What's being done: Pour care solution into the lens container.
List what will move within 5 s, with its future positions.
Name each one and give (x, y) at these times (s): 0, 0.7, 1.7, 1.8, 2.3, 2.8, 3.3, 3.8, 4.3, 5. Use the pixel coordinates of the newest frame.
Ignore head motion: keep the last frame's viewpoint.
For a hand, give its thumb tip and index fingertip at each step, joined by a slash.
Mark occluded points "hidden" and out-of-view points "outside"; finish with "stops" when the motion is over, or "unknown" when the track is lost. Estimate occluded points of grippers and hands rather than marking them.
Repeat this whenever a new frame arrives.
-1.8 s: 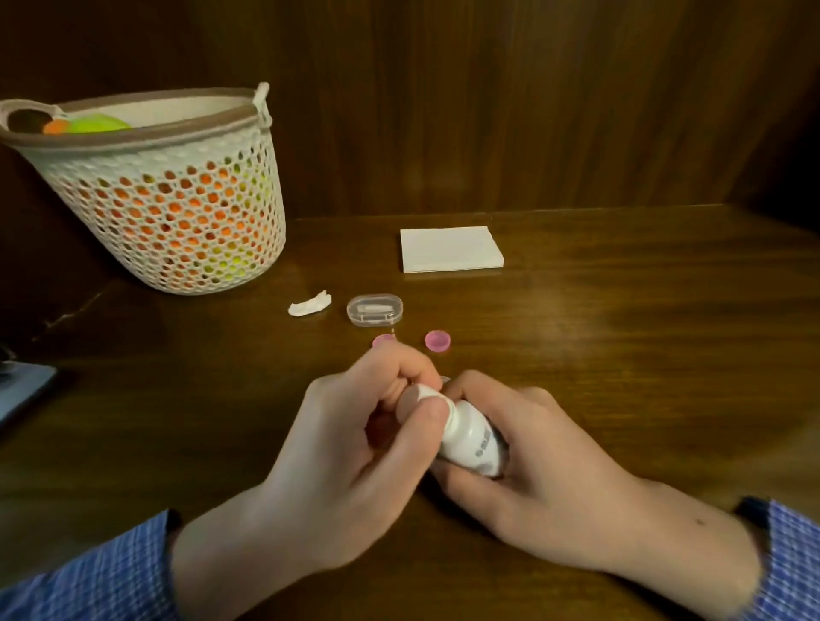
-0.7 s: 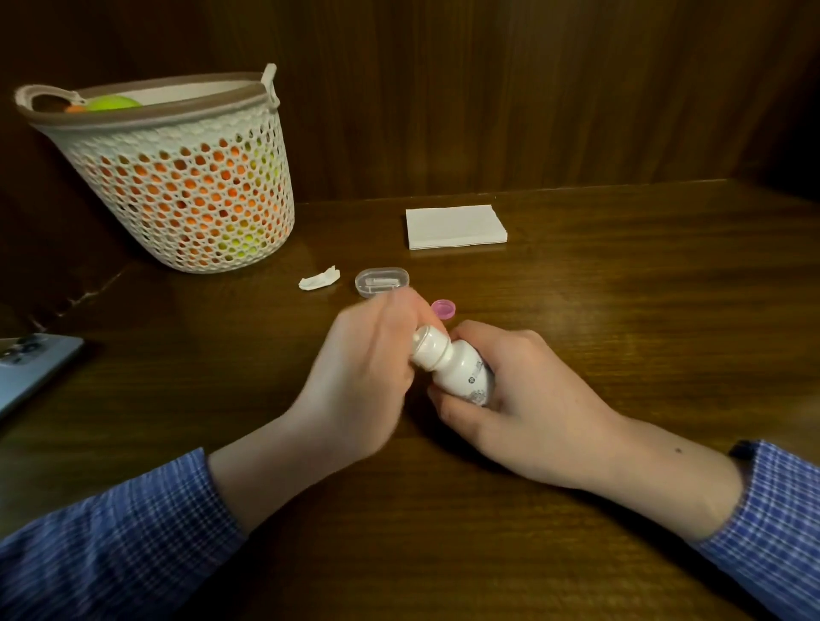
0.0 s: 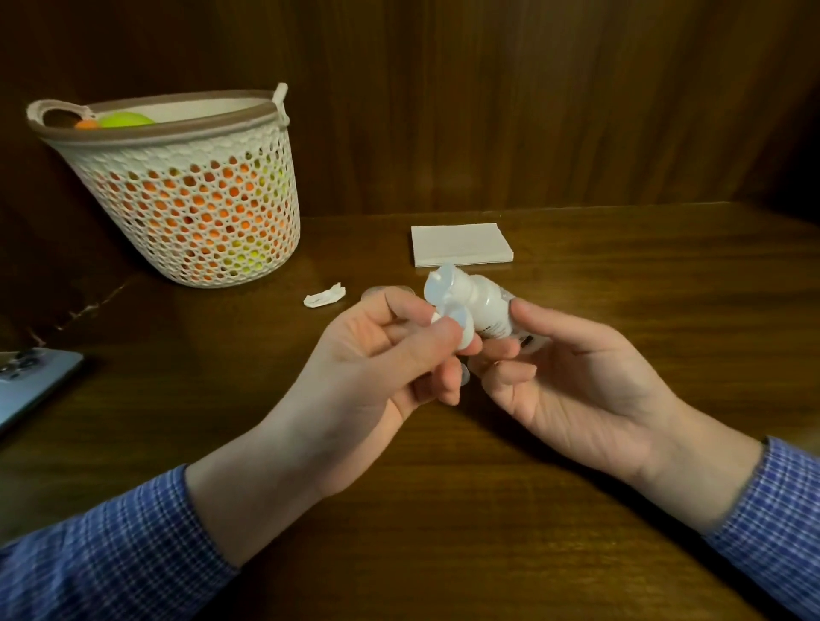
white care solution bottle: (489, 310) (537, 285) (494, 319) (494, 319) (495, 320) (495, 323) (498, 321) (518, 319) stops
clear two-well lens container: (463, 374) (463, 374) (448, 422) (447, 421) (443, 421) (440, 421) (438, 419) stops
left hand: (466, 349)/(453, 331) (452, 399)/(441, 318) (458, 406)/(452, 331) (460, 404)/(451, 328) (456, 404)/(451, 331) (455, 404)/(453, 333) (454, 407)/(453, 335) (464, 416)/(459, 340) (468, 419)/(460, 343) (464, 415)/(456, 330)
right hand: (509, 320)/(454, 294) (533, 257)/(495, 277) (476, 309)/(466, 319) (478, 311)/(466, 321) (481, 317)/(464, 322) (484, 319)/(465, 325) (487, 319)/(464, 325) (493, 306)/(484, 326) (492, 310)/(479, 333) (495, 306)/(483, 332)

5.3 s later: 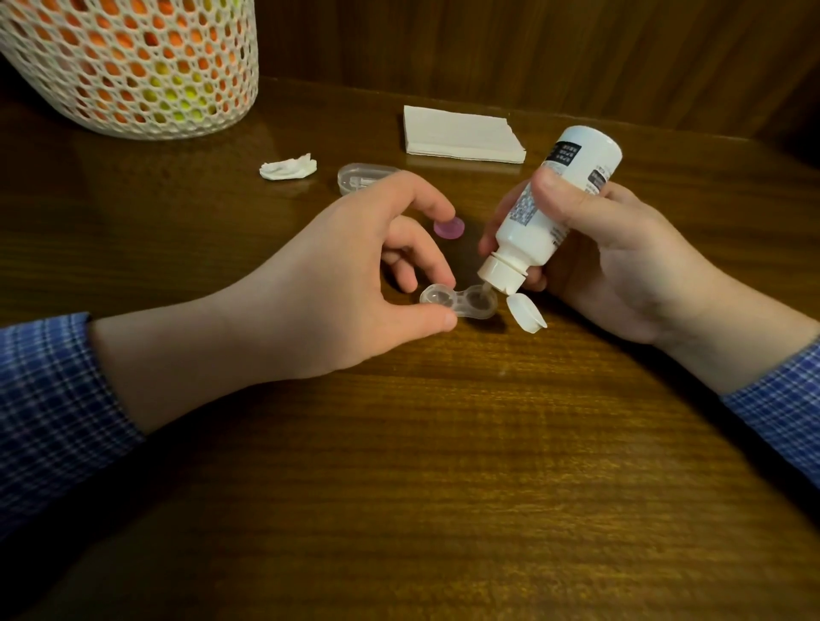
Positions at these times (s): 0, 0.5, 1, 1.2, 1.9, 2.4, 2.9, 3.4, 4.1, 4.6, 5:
white care solution bottle: (553, 205) (554, 204) (554, 204) (554, 204) (554, 204) (552, 205) (556, 195) (548, 204) (548, 204) (552, 201) (566, 187)
right hand: (528, 183)/(505, 218) (530, 181)/(507, 216) (530, 181)/(506, 216) (531, 178)/(506, 218) (530, 181)/(504, 216) (528, 183)/(505, 218) (547, 144)/(510, 206) (528, 178)/(504, 216) (530, 177)/(504, 219) (533, 170)/(506, 220) (568, 126)/(531, 170)

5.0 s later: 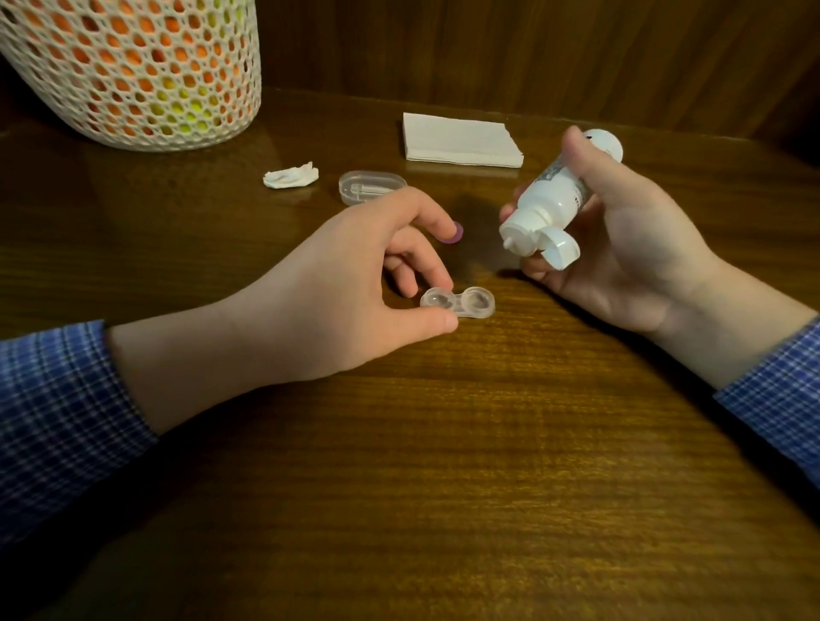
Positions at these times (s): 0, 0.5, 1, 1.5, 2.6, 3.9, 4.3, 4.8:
white care solution bottle: (560, 191) (569, 190) (597, 198) (585, 203) (580, 219) (584, 211) (585, 208) (580, 215)
clear two-well lens container: (457, 302) (461, 307) (505, 309) (495, 300) stops
left hand: (464, 321)/(470, 229) (468, 353)/(463, 238) (469, 357)/(510, 250) (495, 331)/(512, 212) (485, 313)/(500, 233) (481, 310)/(496, 237) (488, 305)/(498, 235) (488, 308)/(500, 236)
right hand: (559, 132)/(526, 175) (568, 133)/(539, 177) (593, 144)/(566, 191) (577, 153)/(546, 202) (557, 192)/(537, 231) (567, 177)/(537, 225) (567, 164)/(538, 220) (559, 186)/(537, 225)

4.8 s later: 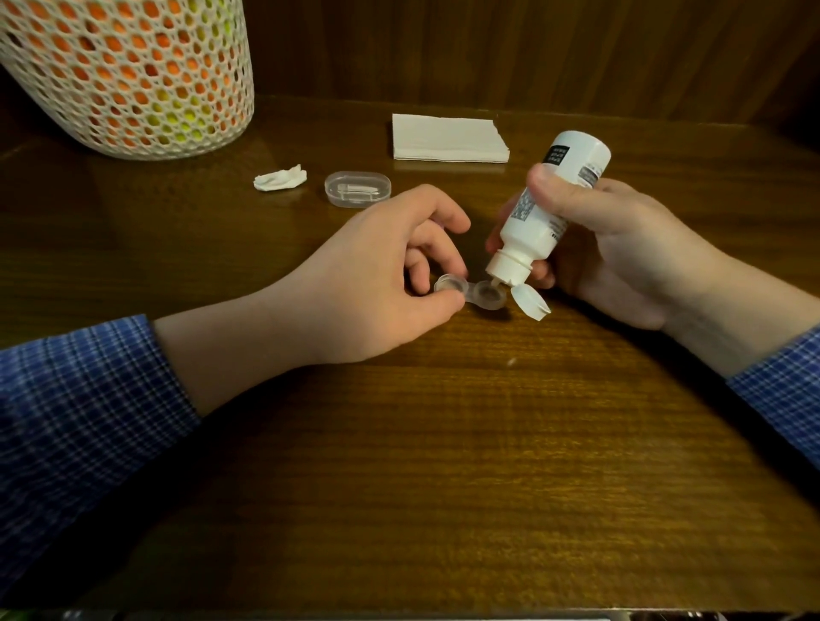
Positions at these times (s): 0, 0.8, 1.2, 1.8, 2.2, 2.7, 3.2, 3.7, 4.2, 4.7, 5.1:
white care solution bottle: (548, 205) (555, 196) (554, 200) (553, 201) (556, 197) (557, 198) (557, 197) (549, 204) (546, 194) (530, 203) (530, 202)
left hand: (464, 299)/(475, 228) (465, 297)/(478, 225) (468, 297)/(475, 226) (467, 292)/(470, 220) (466, 290)/(468, 217) (467, 292)/(468, 219) (467, 294)/(467, 219) (469, 303)/(476, 225) (476, 309)/(479, 226) stops
right hand: (527, 177)/(509, 216) (536, 162)/(512, 207) (538, 163)/(513, 206) (532, 166)/(514, 210) (537, 160)/(515, 205) (536, 158)/(514, 204) (539, 149)/(515, 202) (524, 171)/(510, 220) (528, 161)/(502, 208) (508, 181)/(491, 215) (506, 181)/(490, 212)

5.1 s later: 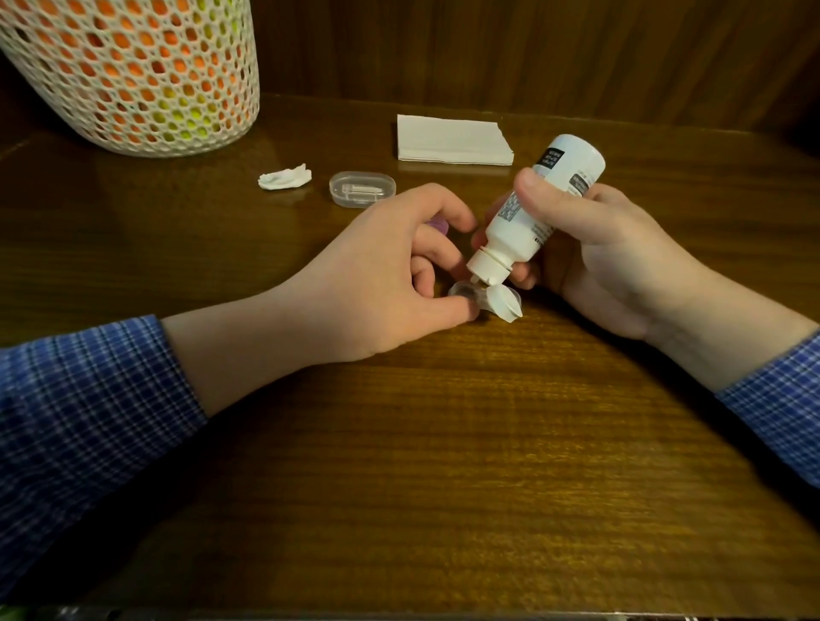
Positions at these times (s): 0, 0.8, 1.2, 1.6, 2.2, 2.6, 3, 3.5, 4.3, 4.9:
white care solution bottle: (536, 206) (543, 201) (528, 202) (525, 203) (564, 156) (552, 160) (536, 154) (533, 164) (566, 172) outside
left hand: (481, 313)/(480, 230) (438, 329)/(448, 213) (437, 329)/(448, 218) (436, 329)/(448, 219) (533, 221)/(481, 142) (497, 121)/(482, 72) (409, 46)/(434, 56) (517, 155)/(493, 58) (584, 146)/(599, 39) outside
right hand: (512, 184)/(495, 214) (522, 163)/(507, 209) (497, 169)/(488, 205) (494, 173)/(486, 206) (575, 97)/(532, 144) (581, 108)/(546, 139) (583, 134)/(532, 146) (517, 194)/(551, 129) (557, 186)/(574, 144) outside

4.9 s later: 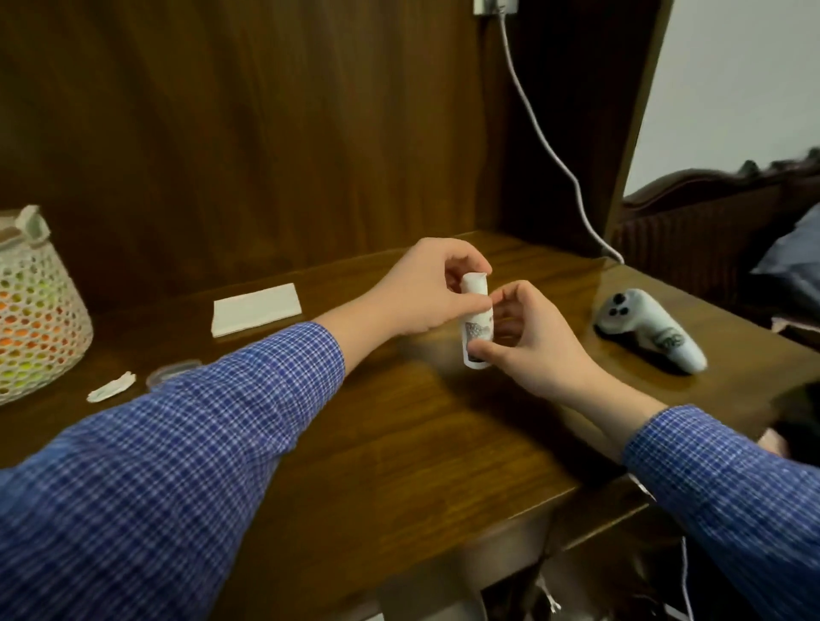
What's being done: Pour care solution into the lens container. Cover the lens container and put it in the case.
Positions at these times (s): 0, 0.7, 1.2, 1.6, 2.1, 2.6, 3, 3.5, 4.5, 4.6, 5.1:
white care solution bottle: (477, 323) (486, 292) (483, 289) (477, 296) stops
pink round cap: (225, 389) (225, 389) (225, 389) (225, 389) (244, 381) (264, 373) (280, 367) (264, 393) (256, 427) stops
left hand: (490, 296)/(492, 271) (481, 269)/(503, 248) (427, 249)/(427, 209) (197, 267)/(209, 243) (165, 440)/(185, 423) (177, 431)/(191, 415) (243, 442)/(240, 390) (250, 445)/(250, 391) (246, 442)/(246, 397) stops
right hand: (464, 344)/(486, 304) (477, 315)/(491, 284) (478, 326)/(500, 276) (412, 300)/(414, 274) (210, 393)/(219, 356) (234, 370)/(228, 366) (288, 378)/(278, 362) (272, 405)/(270, 395) (264, 433)/(262, 428) (263, 434)/(262, 426) (249, 442)/(254, 429)

